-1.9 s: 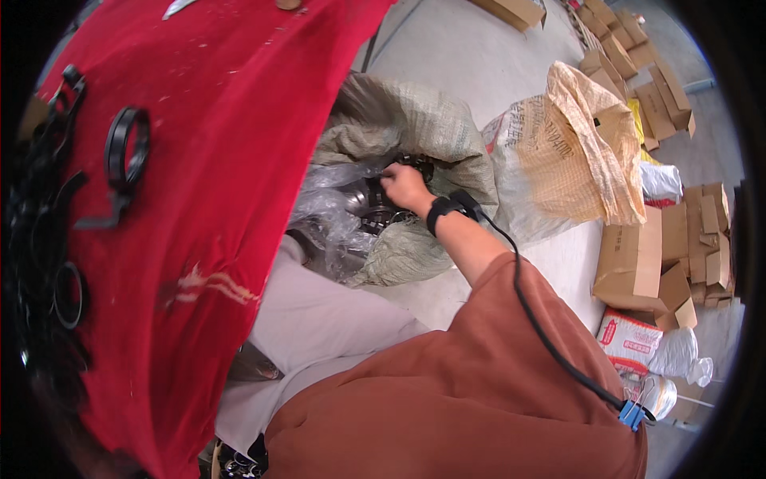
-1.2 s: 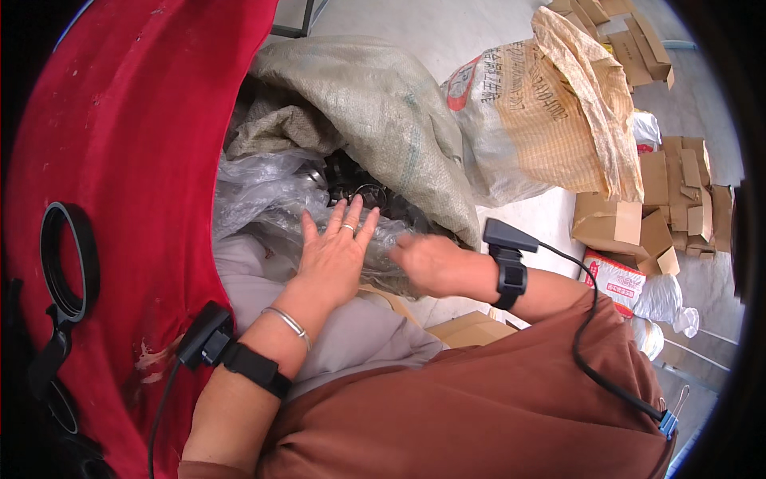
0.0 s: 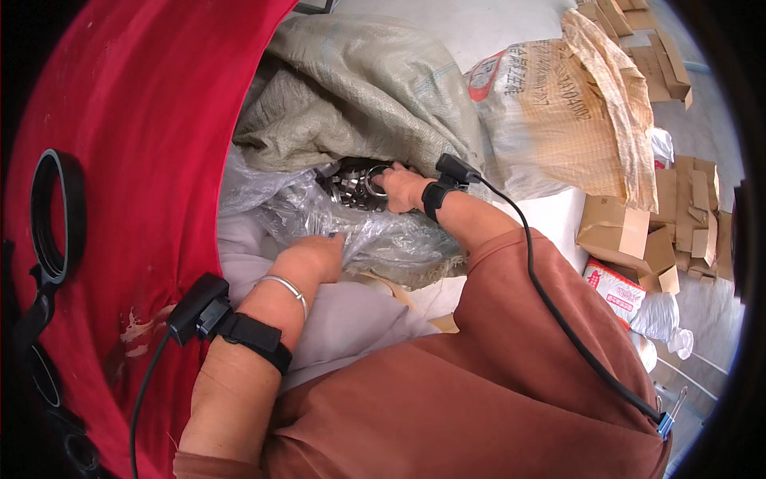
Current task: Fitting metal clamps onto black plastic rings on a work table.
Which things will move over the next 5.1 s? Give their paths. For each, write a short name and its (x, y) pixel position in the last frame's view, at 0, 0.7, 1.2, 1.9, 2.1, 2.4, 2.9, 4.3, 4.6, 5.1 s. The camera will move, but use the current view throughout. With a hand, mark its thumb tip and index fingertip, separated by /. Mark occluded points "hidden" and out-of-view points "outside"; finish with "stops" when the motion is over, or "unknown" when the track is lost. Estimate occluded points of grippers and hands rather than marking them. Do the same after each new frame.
clear plastic sack liner: (317, 218) (303, 221) (306, 214) (321, 215) (319, 210) (256, 238) stops
bunch of shiny metal clamps: (365, 187) (365, 187) (364, 192) (380, 195) (387, 186) (373, 179) hidden hidden hidden hidden
left hand: (327, 270)/(337, 238) (324, 282)/(317, 268) (337, 268)/(321, 256) (337, 249)/(320, 240) (334, 245)/(316, 234) (356, 212)/(285, 174) (126, 478)/(36, 311) unknown
right hand: (393, 205)/(377, 185) (373, 228)/(368, 225) (374, 223)/(369, 211) (401, 214)/(374, 181) (396, 186)/(377, 158) (406, 169)/(364, 124) (92, 405)/(30, 213) unknown

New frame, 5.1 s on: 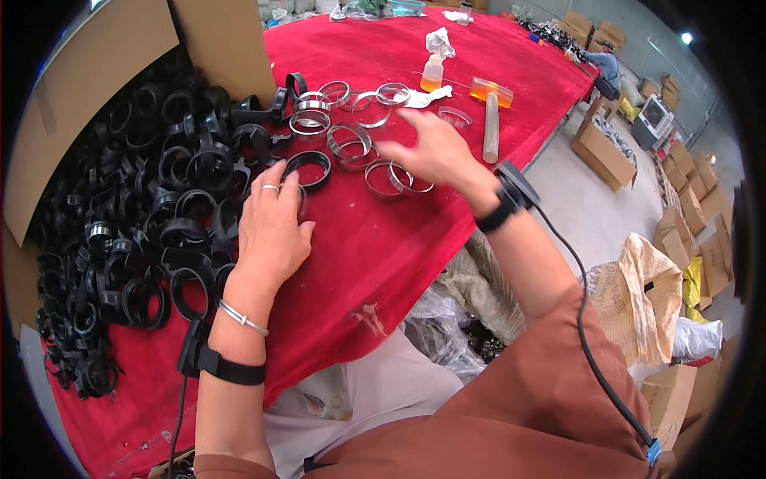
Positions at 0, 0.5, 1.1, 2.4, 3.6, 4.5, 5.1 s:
shiny metal clamp: hidden (289, 192) (350, 228) stops
left hand: (308, 224)/(299, 168) (290, 218)/(282, 193) (318, 256)/(311, 221) (319, 227)/(292, 198) (297, 210)/(295, 202) (309, 220)/(297, 207) (285, 201)/(281, 190)
right hand: (385, 150)/(405, 114) (327, 183)/(336, 172) (352, 190)/(356, 170) (415, 103)/(420, 96) (336, 186)/(313, 161) (346, 105)/(355, 99) (295, 168)/(289, 167)

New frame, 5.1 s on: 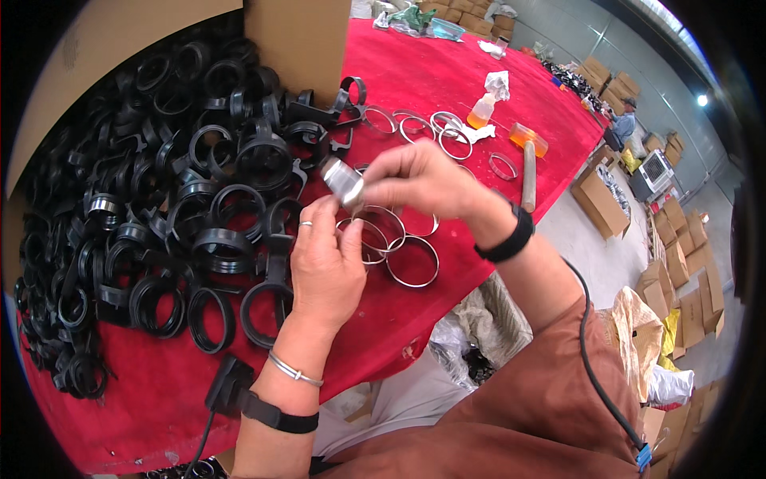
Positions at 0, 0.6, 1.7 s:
bunch of shiny metal clamps: (401, 168) (401, 168) (373, 201)
left hand: (352, 224)/(348, 210) (367, 243)/(355, 208) (321, 216)/(319, 196)
right hand: (368, 191)/(358, 187) (437, 127)/(442, 124) (378, 174)/(368, 166)

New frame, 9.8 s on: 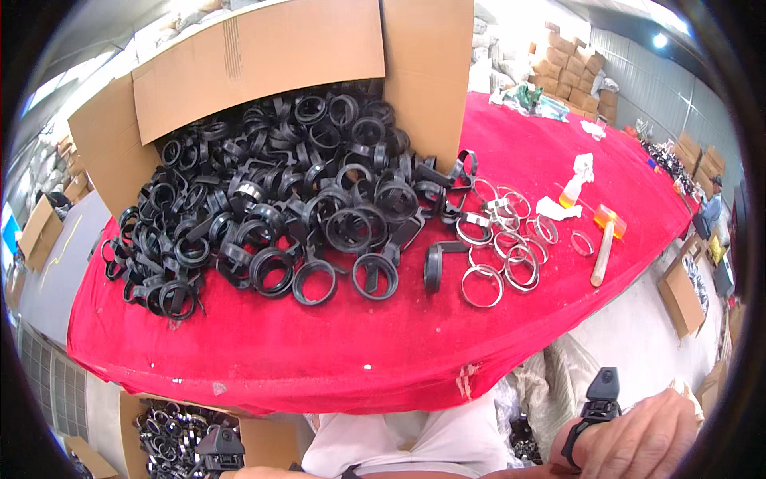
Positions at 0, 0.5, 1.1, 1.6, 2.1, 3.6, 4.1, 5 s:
black plastic ring with tab: (433, 269) (440, 274) (410, 364) (373, 352) (362, 346) (374, 358) (387, 327) (414, 349)
shiny metal clamp: (482, 286) (482, 286) (482, 286) (475, 301) (467, 317) (451, 325) (430, 351) (417, 348)
left hand: outside (411, 369)/(420, 362) (401, 403)/(398, 385) (365, 377)/(371, 377) (354, 370)/(361, 371) (386, 395)/(375, 363) (407, 365)/(390, 331) (391, 361)/(394, 325)

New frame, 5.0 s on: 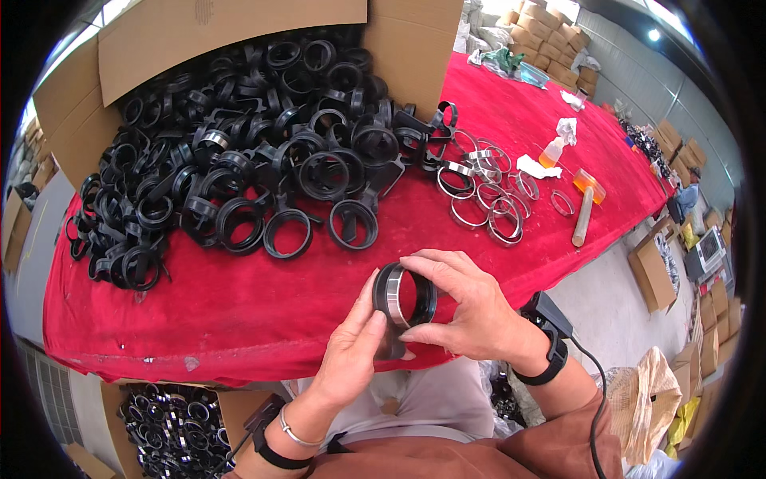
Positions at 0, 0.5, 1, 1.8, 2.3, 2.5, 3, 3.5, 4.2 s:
black plastic ring with tab: (403, 297) (398, 304) (404, 316) (243, 236) (256, 262) stops
shiny metal clamp: (407, 296) (400, 302) (402, 315) (243, 235) (256, 262) stops
black plastic ring with tab: (353, 224) (353, 224) (353, 224) (351, 219) (381, 256) (388, 249) (400, 244) (387, 214) (387, 212)
shiny metal clamp: hidden hidden hidden (504, 224) (504, 224) (502, 224) (496, 224) (457, 264) (453, 254)
left hand: (378, 312)/(377, 272) (383, 316)/(386, 279) (380, 329)/(388, 314) (228, 223)/(228, 219) (364, 284)/(356, 225) (382, 284)/(372, 267) (395, 271)/(384, 250) (343, 203)/(378, 229) (346, 202)/(375, 193)
right hand: (412, 335)/(407, 261) (405, 328)/(403, 267) (414, 236)/(399, 279) (368, 236)/(372, 228) (424, 257)/(415, 257) (467, 218)/(497, 192) (490, 243)/(504, 198) (454, 292)/(465, 235) (438, 266)/(467, 244)

